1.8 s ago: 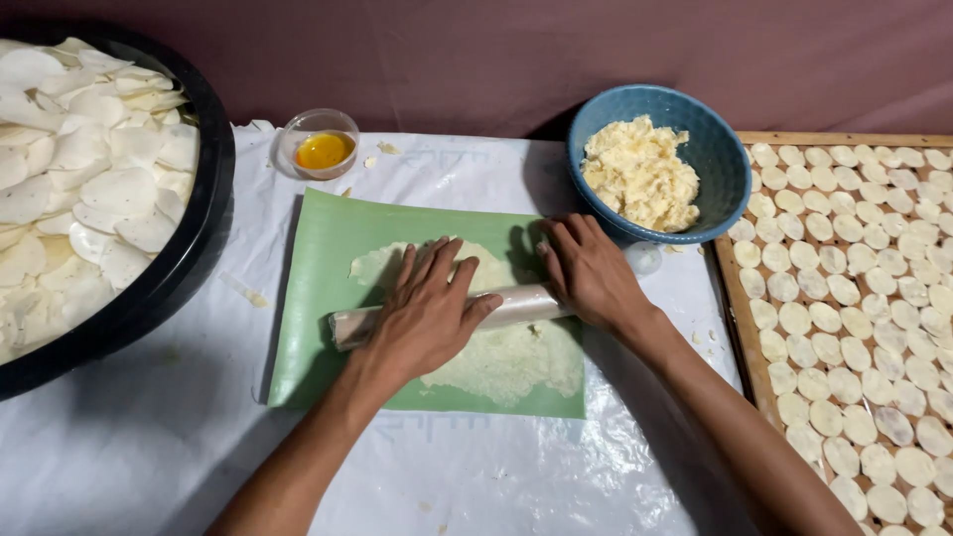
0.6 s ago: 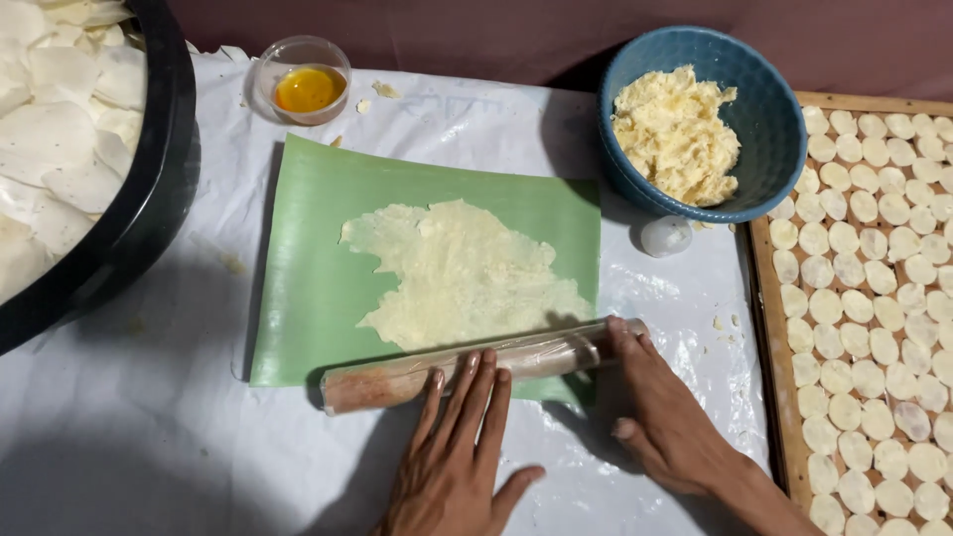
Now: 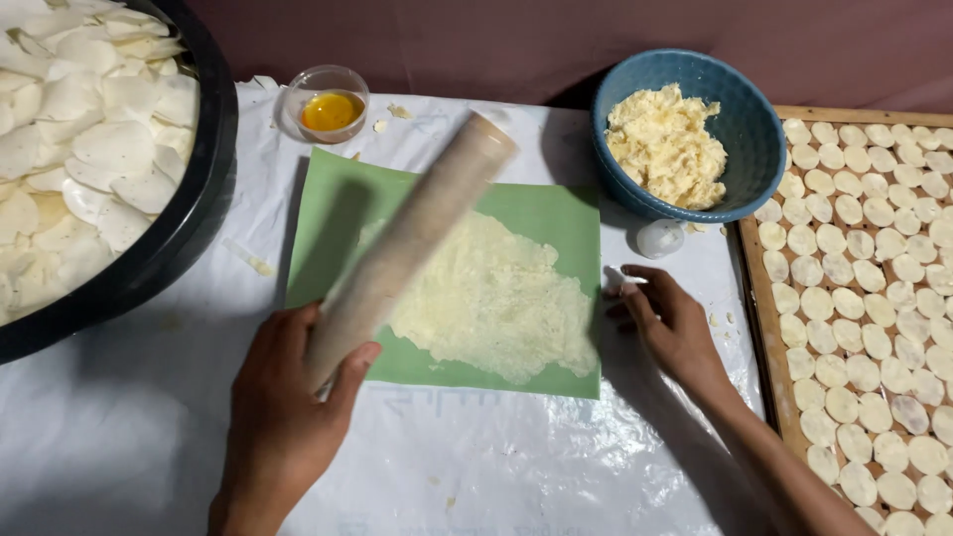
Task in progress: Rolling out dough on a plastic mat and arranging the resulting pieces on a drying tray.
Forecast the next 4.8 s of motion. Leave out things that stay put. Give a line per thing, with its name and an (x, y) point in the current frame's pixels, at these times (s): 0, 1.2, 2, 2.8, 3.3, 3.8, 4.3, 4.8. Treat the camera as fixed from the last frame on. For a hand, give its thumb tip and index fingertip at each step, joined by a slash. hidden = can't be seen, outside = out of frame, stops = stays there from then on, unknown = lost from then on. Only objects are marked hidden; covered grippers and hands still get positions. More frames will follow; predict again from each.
plastic-wrapped rolling pin: (405, 256) (389, 264) (429, 283) (429, 286) (433, 282) (436, 281) (442, 284) (425, 285)
blue bowl of dough: (688, 137) (688, 137) (673, 151) (674, 181) (730, 182) (727, 176) (729, 180) (681, 150)
left hand: (370, 356)/(330, 318) (372, 352)/(352, 337) (409, 351)/(392, 333) (399, 340)/(389, 326) (406, 344)/(395, 328) (415, 351)/(389, 329) (420, 353)/(394, 330) (404, 354)/(374, 333)
right hand: (629, 287)/(622, 273) (612, 271)/(609, 275) (710, 166)/(703, 141) (708, 178)/(718, 179) (759, 132)/(736, 129) (737, 158)/(734, 125) (720, 161)/(733, 125) (683, 144)/(691, 104)

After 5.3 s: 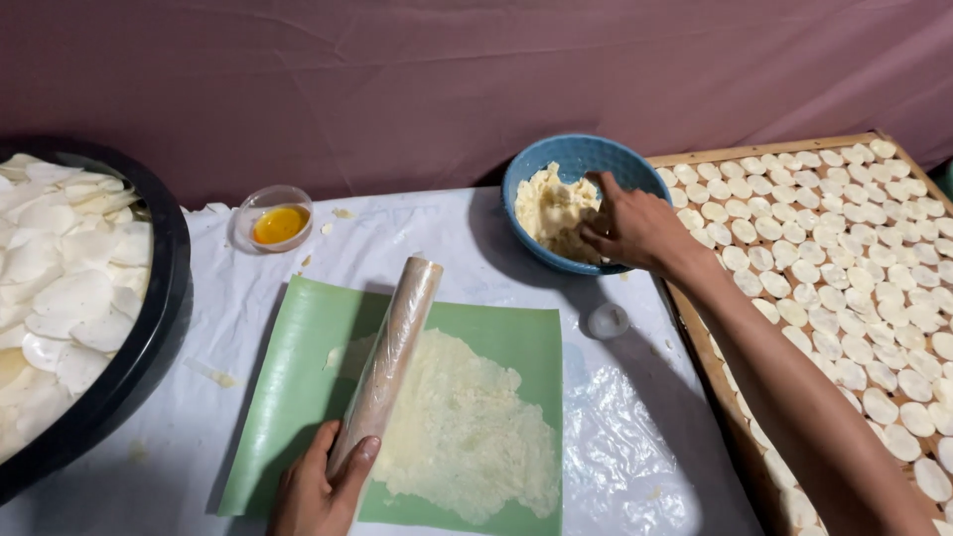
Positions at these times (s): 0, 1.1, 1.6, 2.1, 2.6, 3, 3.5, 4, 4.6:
plastic-wrapped rolling pin: (386, 366) (369, 349) (432, 306) (472, 321) (469, 327) (470, 329) (459, 339) stops
small lump of dough: (593, 226) (526, 321) (490, 323) (482, 349) (477, 350) (462, 308) stops
left hand: (371, 449)/(349, 433) (350, 441)/(327, 421) (402, 383)/(371, 359) (442, 348)/(443, 312) (443, 346)/(460, 308) (447, 350)/(464, 311) (431, 325)/(425, 279) (438, 337)/(429, 284) (427, 325)/(417, 274)
right hand: (581, 232)/(594, 175) (560, 367)/(561, 325) (495, 347)/(499, 313) (494, 361)/(495, 341) (500, 373)/(491, 351) (506, 280)/(524, 290) (517, 301)/(515, 256) (515, 324)/(519, 270) (499, 290)/(492, 264)

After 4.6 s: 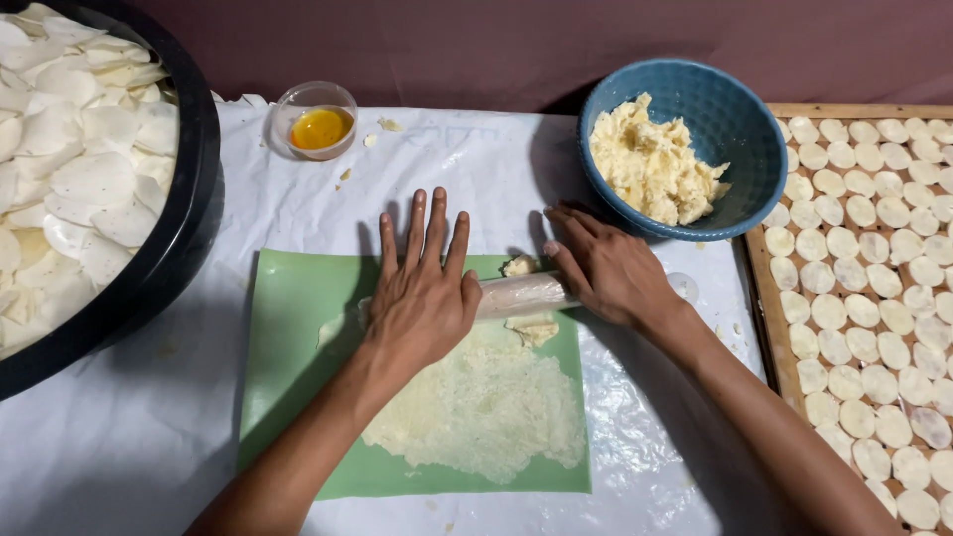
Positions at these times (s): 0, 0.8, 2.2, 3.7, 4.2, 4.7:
plastic-wrapped rolling pin: (499, 298) (505, 311) (522, 351) (506, 349) (505, 334) (510, 337)
left hand: (469, 274)/(465, 216) (495, 306)/(483, 261) (509, 377)/(495, 315) (518, 351)/(470, 302) (510, 297)/(466, 238) (510, 304)/(475, 254)
right hand: (552, 248)/(547, 217) (568, 272)/(557, 235) (571, 354)/(590, 284) (567, 296)/(561, 243) (547, 258)/(541, 220) (558, 282)/(564, 231)

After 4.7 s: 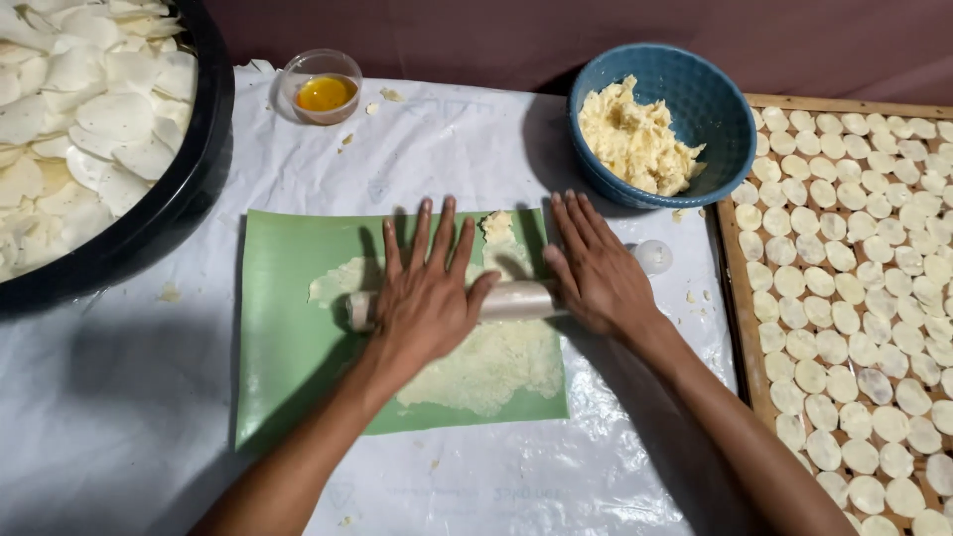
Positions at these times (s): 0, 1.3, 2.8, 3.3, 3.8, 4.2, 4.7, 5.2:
plastic-wrapped rolling pin: (497, 301) (497, 271) (481, 324) (470, 377) (465, 360) (460, 366) stops
left hand: (498, 268)/(467, 221) (492, 287)/(474, 248) (476, 275)/(456, 212) (446, 380)/(429, 316) (453, 380)/(438, 304) (444, 371)/(435, 305) (446, 370)/(438, 301) (429, 386)/(434, 335)
right hand: (545, 249)/(554, 201) (572, 250)/(581, 225) (546, 303)/(572, 246) (532, 438)/(553, 367) (598, 377)/(590, 312) (575, 329)/(570, 318) (521, 364)/(541, 309) (581, 366)/(577, 333)

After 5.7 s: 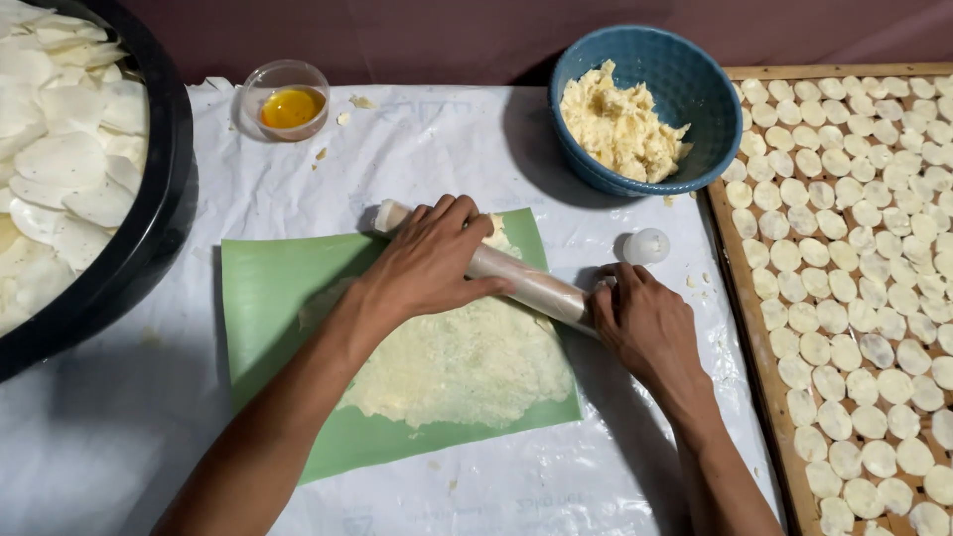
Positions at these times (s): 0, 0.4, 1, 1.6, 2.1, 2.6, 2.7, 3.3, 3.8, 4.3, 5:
plastic-wrapped rolling pin: (509, 277) (504, 279) (478, 279) (483, 298) (483, 344) (486, 348) (486, 378) (469, 424) (441, 376) (420, 301) (449, 229)
green plastic mat with flattened dough: (396, 342) (396, 342) (396, 342) (396, 342) (396, 342) (396, 342) (396, 342) (415, 343) (452, 339) (429, 340) (416, 284)
left hand: (501, 285)/(481, 238) (484, 246)/(477, 192) (455, 276)/(425, 213) (445, 224)/(413, 173) (435, 338)/(415, 278) (444, 341)/(415, 276) (440, 406)/(412, 337) (395, 451)/(408, 416) (343, 431)/(336, 380) (352, 364)/(339, 317) (378, 285)/(369, 242)
right hand: (600, 288)/(611, 287) (577, 292)/(596, 241) (550, 268)/(566, 212) (544, 243)/(567, 197) (532, 365)/(560, 294) (543, 370)/(558, 296) (546, 436)/(554, 356) (511, 199)/(498, 206) (639, 330)/(610, 324) (584, 428)/(571, 400) (554, 409)/(537, 414)

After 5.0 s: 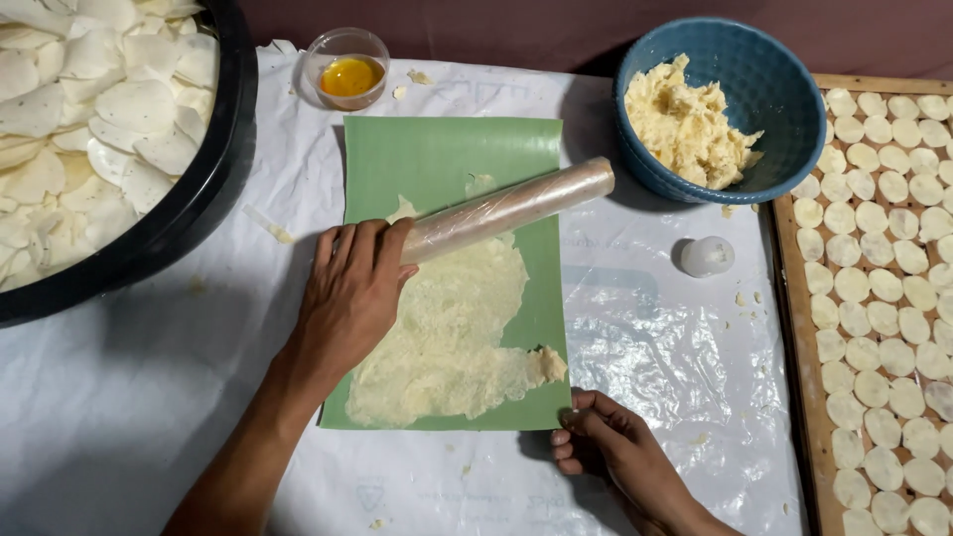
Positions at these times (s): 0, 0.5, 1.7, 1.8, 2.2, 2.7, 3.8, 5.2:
plastic-wrapped rolling pin: (488, 214) (456, 188) (495, 282) (497, 281) (517, 358) (502, 330) (514, 289) (472, 260)
green plastic mat with flattened dough: (451, 268) (453, 266) (470, 251) (470, 251) (470, 251) (470, 251) (470, 251) (478, 232)
small lump of dough: (548, 365) (548, 365) (520, 338) (520, 336) hidden hidden hidden hidden
left hand: (413, 264)/(407, 220) (392, 254)/(381, 221) (424, 332)/(422, 292) (426, 334)/(421, 292) (434, 387)/(466, 325) (482, 325)/(448, 265) (496, 266)/(469, 196) (393, 346)/(374, 297)
right hand: (579, 409)/(561, 412) (579, 409)/(558, 397) (539, 404)/(532, 350) (551, 413)/(537, 347) (585, 364)/(599, 309) (576, 303)/(590, 246) (562, 268)/(591, 214) (581, 371)/(567, 384)

